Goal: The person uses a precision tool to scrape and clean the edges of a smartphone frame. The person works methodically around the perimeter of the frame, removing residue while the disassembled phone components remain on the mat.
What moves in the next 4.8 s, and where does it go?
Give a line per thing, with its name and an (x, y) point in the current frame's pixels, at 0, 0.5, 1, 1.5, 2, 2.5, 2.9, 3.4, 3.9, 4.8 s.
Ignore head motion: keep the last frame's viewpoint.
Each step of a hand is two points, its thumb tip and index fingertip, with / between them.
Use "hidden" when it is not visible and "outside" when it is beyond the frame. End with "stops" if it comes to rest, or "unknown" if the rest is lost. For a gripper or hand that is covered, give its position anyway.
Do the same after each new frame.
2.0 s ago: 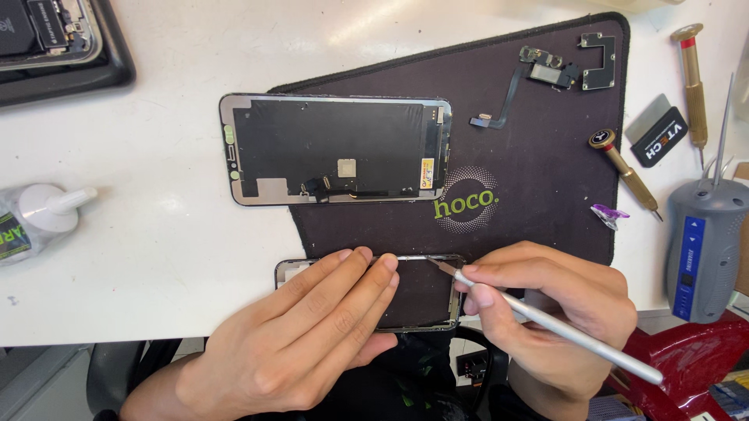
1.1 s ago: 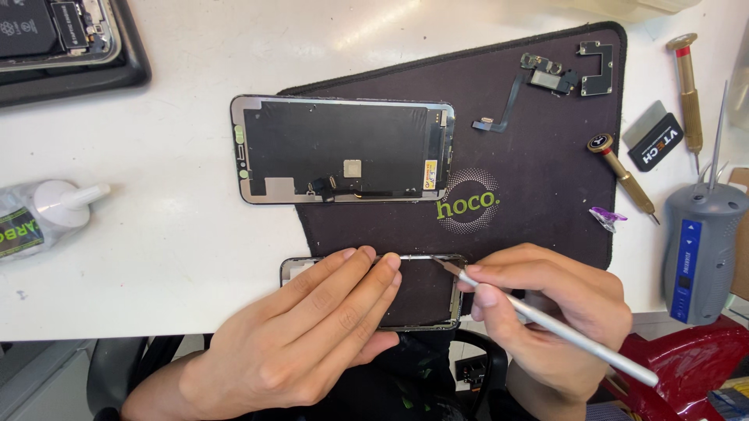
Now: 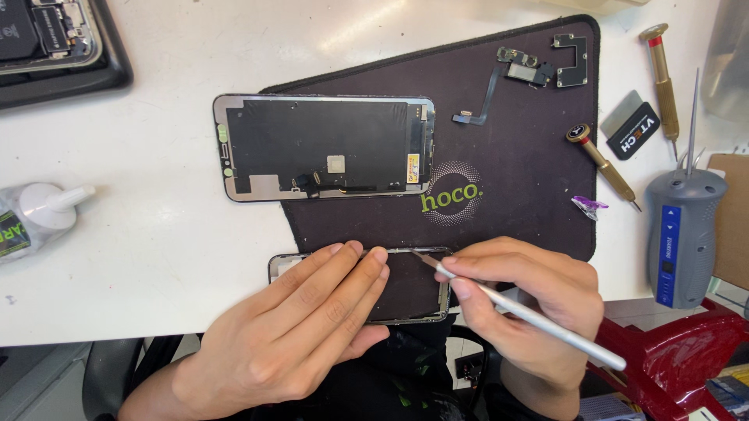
silver precision knife: (520, 310) (522, 311) (507, 311) (508, 310) (504, 318) (509, 315) (506, 320) (512, 316) (511, 311) (502, 313)
right hand: (454, 275)/(457, 263) (452, 271)/(453, 257) (439, 274)/(440, 261) (443, 271)/(446, 257) (442, 278)/(447, 264) (446, 281)/(449, 264) (441, 279)/(446, 267) (447, 279)/(451, 263) (447, 278)/(448, 259) (433, 274)/(435, 259)

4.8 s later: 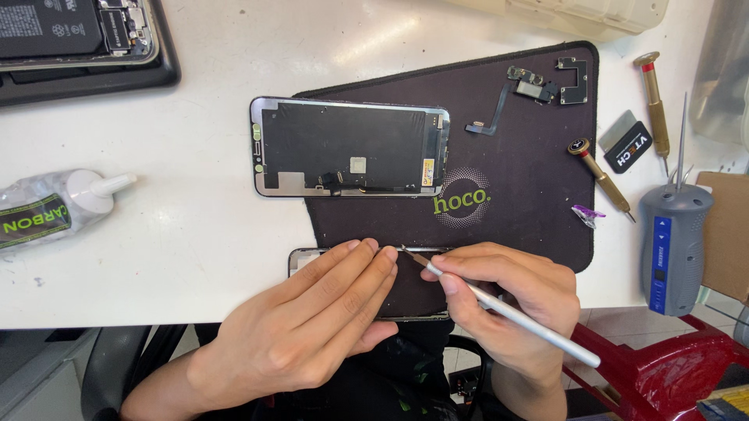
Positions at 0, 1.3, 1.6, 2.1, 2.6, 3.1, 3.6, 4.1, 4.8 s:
silver precision knife: (503, 308) (502, 306) (496, 309) (500, 310) (495, 308) (487, 309) (490, 314) (500, 310) (486, 307)
left hand: (393, 324)/(386, 266) (388, 327)/(383, 267) (390, 325)/(380, 270) (390, 325)/(381, 271) (390, 325)/(380, 270) (388, 327)/(380, 269) (387, 327)/(378, 273) stops
right hand: (439, 271)/(441, 258) (436, 269)/(438, 256) (433, 272)/(436, 256) (433, 269)/(436, 255) (434, 272)/(436, 257) (427, 273)/(430, 259) (429, 276)/(431, 262) (438, 269)/(437, 253) (426, 273)/(424, 254)

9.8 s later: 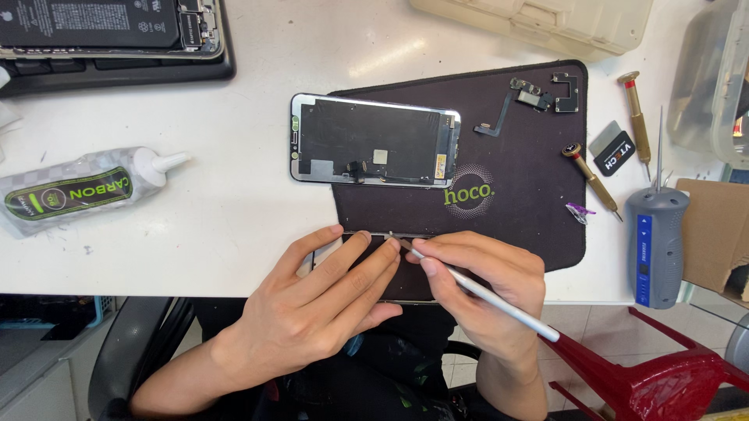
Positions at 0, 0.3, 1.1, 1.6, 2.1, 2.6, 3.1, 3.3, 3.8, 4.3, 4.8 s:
silver precision knife: (476, 289) (476, 289) (480, 292) (475, 290) (472, 286) (468, 286) (475, 283) (478, 283) (464, 284) (477, 288) (460, 287)
right hand: (423, 258)/(420, 242) (424, 258)/(422, 239) (427, 257)/(423, 239) (421, 259)/(419, 236) (419, 263)/(416, 238) (413, 261)/(413, 237) (421, 256)/(419, 233) (423, 256)/(421, 232) (408, 261)/(407, 236) (420, 258)/(419, 235) (404, 263)/(406, 239)

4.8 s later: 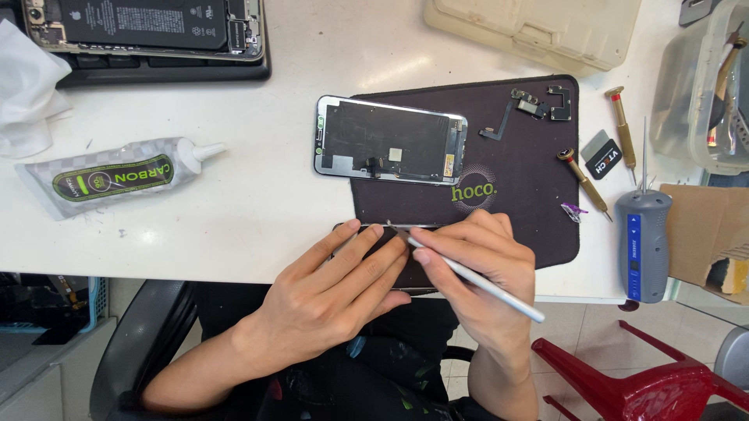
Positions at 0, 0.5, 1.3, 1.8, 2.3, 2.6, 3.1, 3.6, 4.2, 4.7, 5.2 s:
silver precision knife: (468, 274) (478, 271) (482, 276) (490, 284) (492, 281) (494, 282) (528, 286) (521, 276) (519, 284) (514, 271) (522, 274)
thin smartphone bezel frame: (406, 258) (406, 258) (407, 259) (407, 262) (406, 260) (405, 259) (415, 266) (441, 263) (441, 261) stops
left hand: (407, 295)/(401, 249) (403, 298)/(402, 251) (404, 310)/(395, 256) (392, 248)/(395, 220) (362, 227)/(340, 218) (195, 205)/(150, 202) (391, 316)/(380, 247) (405, 326)/(372, 299) (395, 297)/(400, 269) (414, 287)/(406, 243) (413, 288)/(406, 247)
right hand: (416, 253)/(419, 230) (423, 245)/(423, 224) (435, 254)/(433, 236) (443, 259)/(440, 239) (448, 258)/(446, 240) (448, 259)/(447, 241) (483, 269)/(498, 248) (485, 265)/(499, 240) (475, 269)/(493, 252) (474, 257)/(487, 240) (482, 252)/(492, 244)

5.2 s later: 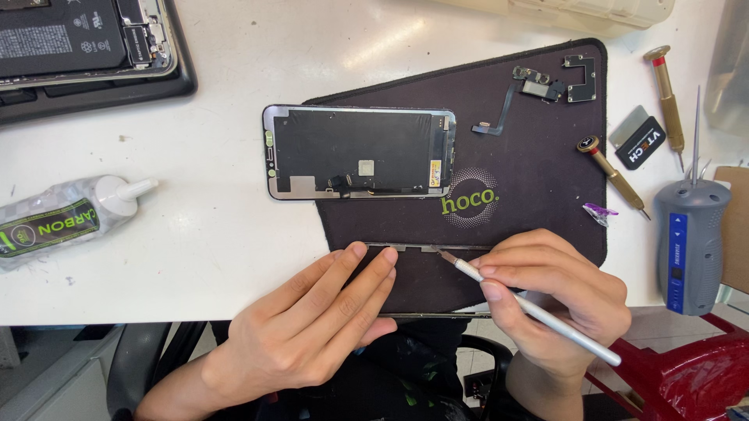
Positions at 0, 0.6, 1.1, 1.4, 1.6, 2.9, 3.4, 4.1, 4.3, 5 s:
silver precision knife: (528, 306) (528, 305) (532, 312) (524, 312) (506, 307) (487, 311) (501, 311) (482, 313) (471, 310) (484, 313)
right hand: (480, 276)/(493, 267) (481, 276)/(493, 267) (478, 274)/(490, 264) (464, 273)/(474, 263) (455, 274)/(464, 265) (439, 277)/(447, 268) (444, 277)/(452, 264) (430, 276)/(434, 263) (423, 280)/(425, 264) (430, 276)/(436, 260)

